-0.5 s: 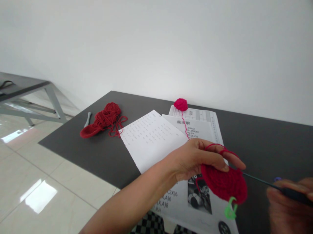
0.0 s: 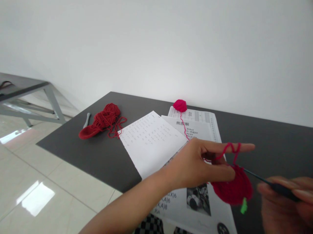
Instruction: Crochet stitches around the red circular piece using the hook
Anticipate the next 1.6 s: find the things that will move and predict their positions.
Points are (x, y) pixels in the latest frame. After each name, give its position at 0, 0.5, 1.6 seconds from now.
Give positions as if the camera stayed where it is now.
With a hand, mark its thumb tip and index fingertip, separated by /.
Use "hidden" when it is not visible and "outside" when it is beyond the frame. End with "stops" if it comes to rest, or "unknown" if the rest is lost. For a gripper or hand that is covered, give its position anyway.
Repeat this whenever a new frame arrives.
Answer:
red circular crochet piece: (233, 186) (238, 172) (238, 170)
left hand: (240, 177)/(253, 146) (240, 168)/(252, 137) (238, 168)/(248, 135)

